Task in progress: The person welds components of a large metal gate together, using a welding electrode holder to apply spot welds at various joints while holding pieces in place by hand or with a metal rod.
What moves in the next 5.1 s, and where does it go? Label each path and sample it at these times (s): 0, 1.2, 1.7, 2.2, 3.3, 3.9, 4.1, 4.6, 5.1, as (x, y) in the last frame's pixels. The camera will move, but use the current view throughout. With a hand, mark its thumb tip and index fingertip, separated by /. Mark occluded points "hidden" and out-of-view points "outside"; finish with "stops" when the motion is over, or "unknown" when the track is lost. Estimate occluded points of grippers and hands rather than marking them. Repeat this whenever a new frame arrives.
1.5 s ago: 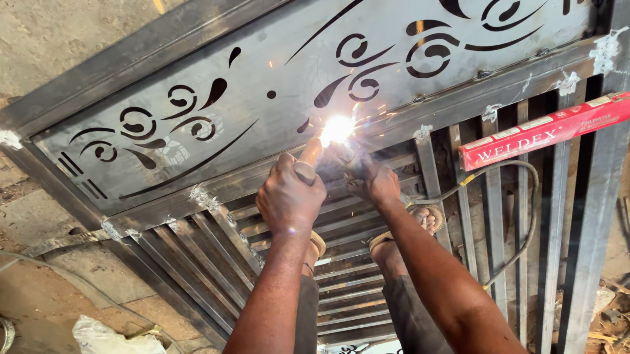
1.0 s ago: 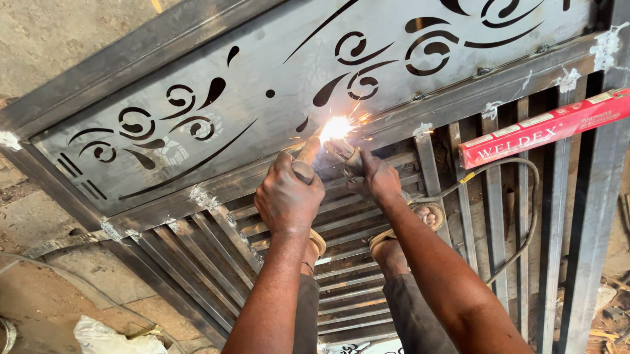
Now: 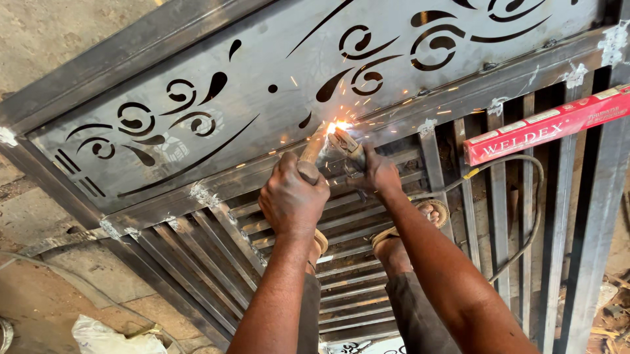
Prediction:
wooden-handled hammer: (311, 155) (252, 176) (255, 170) stops
welding electrode holder with cable: (356, 155) (330, 164) stops
short welding electrode stub: hidden (299, 134) (293, 145) hidden hidden hidden hidden hidden hidden
left hand: (314, 173)/(295, 158) (266, 190)/(257, 191) (274, 190)/(262, 189) (270, 188)/(259, 188) stops
right hand: (350, 182)/(364, 150) (315, 176)/(327, 159) (314, 188)/(329, 163) stops

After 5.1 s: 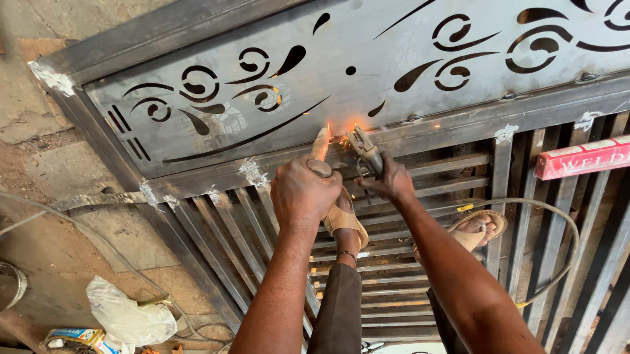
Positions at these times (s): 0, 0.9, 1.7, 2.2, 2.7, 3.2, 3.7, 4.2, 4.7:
wooden-handled hammer: (320, 153) (316, 155) (284, 177) (249, 180) (256, 170) (256, 170) (257, 175) (253, 173) (249, 177)
welding electrode holder with cable: (372, 160) (368, 165) (351, 186) (318, 180) (315, 173) (317, 171) (321, 170) (325, 165) (318, 163)
short welding electrode stub: hidden hidden (335, 156) (305, 149) hidden hidden hidden hidden hidden
left hand: (333, 173)/(321, 173) (327, 176)/(316, 174) (292, 197)/(280, 187) (261, 197)/(245, 191) (263, 171)/(255, 162) (261, 173)/(253, 173) (263, 178)/(253, 177) (265, 179)/(256, 175) (267, 185)/(252, 180)
right hand: (357, 183)/(378, 158) (358, 184)/(372, 159) (352, 204)/(364, 180) (317, 195)/(331, 173) (306, 181)/(321, 162) (309, 180)/(323, 158) (310, 179)/(317, 159) (313, 174)/(332, 158) (311, 170)/(327, 160)

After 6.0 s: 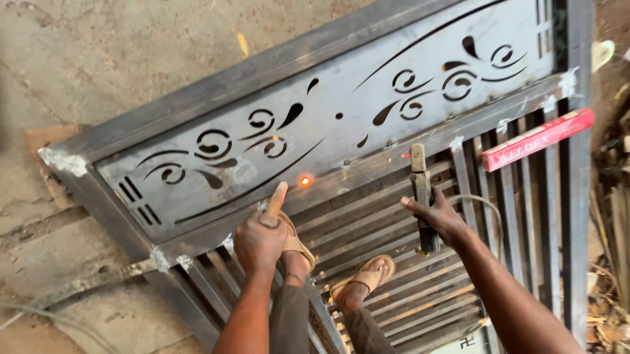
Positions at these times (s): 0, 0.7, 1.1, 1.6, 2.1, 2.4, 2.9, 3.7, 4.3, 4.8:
wooden-handled hammer: (275, 206) (290, 205) (290, 206) (327, 146) (297, 112) (300, 96) stops
welding electrode holder with cable: (423, 195) (418, 2) outside (459, 226) (475, 236) (472, 266) (420, 263) (486, 247) (468, 238) (459, 236)
red Weldex electrode box: (537, 140) (537, 140) (537, 140) (537, 140) (537, 140) (537, 140) (534, 127) (459, 131) (464, 140) (476, 155)
short welding electrode stub: (405, 155) outside outside stops
left hand: (282, 218)/(268, 222) (302, 227)/(284, 218) (298, 224)/(285, 223) (302, 164)/(290, 158) (274, 127)/(256, 115) (422, 120)/(416, 101) (511, 146)/(511, 126) (450, 145)/(442, 147) (432, 93)/(432, 89) (438, 109)/(435, 105)
right hand: (407, 205)/(430, 189) (414, 36)/(438, 20) outside (464, 223)/(451, 225) (470, 244)/(461, 238) (460, 261)/(455, 260) (413, 268)/(415, 261) (471, 242)/(476, 243) (457, 237)/(458, 235) (447, 235)/(448, 235)

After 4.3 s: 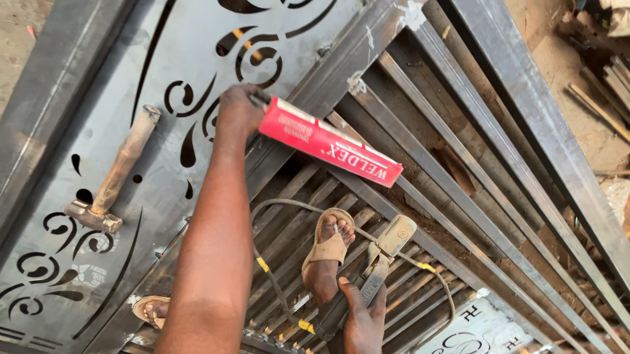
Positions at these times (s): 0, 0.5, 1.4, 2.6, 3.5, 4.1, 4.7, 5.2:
welding electrode holder with cable: (368, 275) (363, 270) (299, 287) (278, 300) (270, 307) (298, 275) (244, 302) (211, 332)
red Weldex electrode box: (331, 143) (318, 196) stops
long welding electrode rod: hidden hidden (154, 192) outside outside outside outside outside
left hand: (266, 103)/(264, 97) (277, 121)/(274, 117) (54, 234)/(61, 239) outside/(121, 339) outside/(120, 328) (126, 344)/(111, 309) (188, 337)/(203, 319) (104, 346)/(102, 337)
right hand: (346, 282)/(359, 271) (337, 282)/(354, 270) (295, 334)/(296, 275) (277, 339)/(278, 308) (267, 322)/(270, 293) (288, 319)/(299, 286) outside/(252, 311) outside/(213, 330)

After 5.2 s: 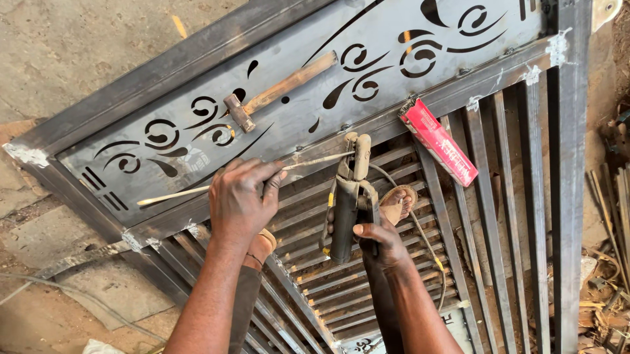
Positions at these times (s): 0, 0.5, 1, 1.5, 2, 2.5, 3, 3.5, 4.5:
wooden-handled hammer: (278, 90) (278, 90) (278, 90) (295, 94) (250, 131) (189, 225) (196, 218) (186, 221) (187, 229)
welding electrode holder with cable: (351, 197) (352, 203) (365, 197) (456, 205) (420, 191) (365, 205) (322, 195) (311, 190) (305, 203)
long welding electrode rod: (246, 179) (229, 196) (258, 160) (407, 104) (359, 112) (270, 176) (244, 190) (234, 184) (231, 201)
left hand: (279, 176)/(278, 169) (279, 185)/(277, 177) (282, 177)/(277, 171) (264, 97)/(248, 107) (226, 150)/(204, 155) (203, 231)/(188, 232) (229, 218)/(206, 221) (230, 215)/(210, 219) (239, 223)/(221, 229)
right hand: (357, 231)/(341, 200) (352, 229)/(347, 206) (354, 218)/(369, 193) (454, 221)/(439, 210) (406, 215)/(415, 188) (358, 242)/(364, 190) (324, 224)/(327, 182) (300, 212)/(308, 180) (315, 230)/(312, 198)

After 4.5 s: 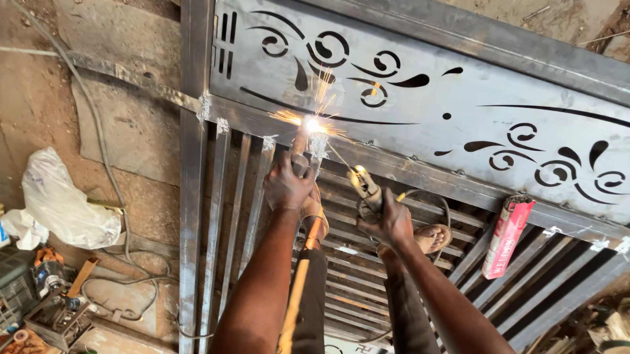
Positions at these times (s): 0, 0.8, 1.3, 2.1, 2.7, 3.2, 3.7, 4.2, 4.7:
welding electrode holder with cable: (370, 197) (392, 195) (374, 196) (375, 193) (367, 197) (402, 195) (371, 197) (369, 198) (402, 193)
long welding electrode rod: (335, 150) (360, 143) (342, 154) (344, 145) (334, 149) (369, 141) (339, 148) (339, 150) (368, 137)
left hand: (311, 167)/(291, 158) (316, 164)/(293, 155) (317, 165)/(292, 153) (314, 164)/(293, 152) (317, 162)/(297, 153) (317, 161)/(300, 152) (305, 157)/(296, 153) (309, 154)/(296, 151) (310, 153)/(297, 151)
right hand: (360, 221)/(380, 198) (375, 194)/(389, 183) (360, 211)/(377, 192) (359, 209)/(378, 189) (357, 212)/(375, 195) (393, 186)/(401, 185) (362, 217)/(380, 190) (360, 216)/(380, 194) (384, 189)/(396, 182)

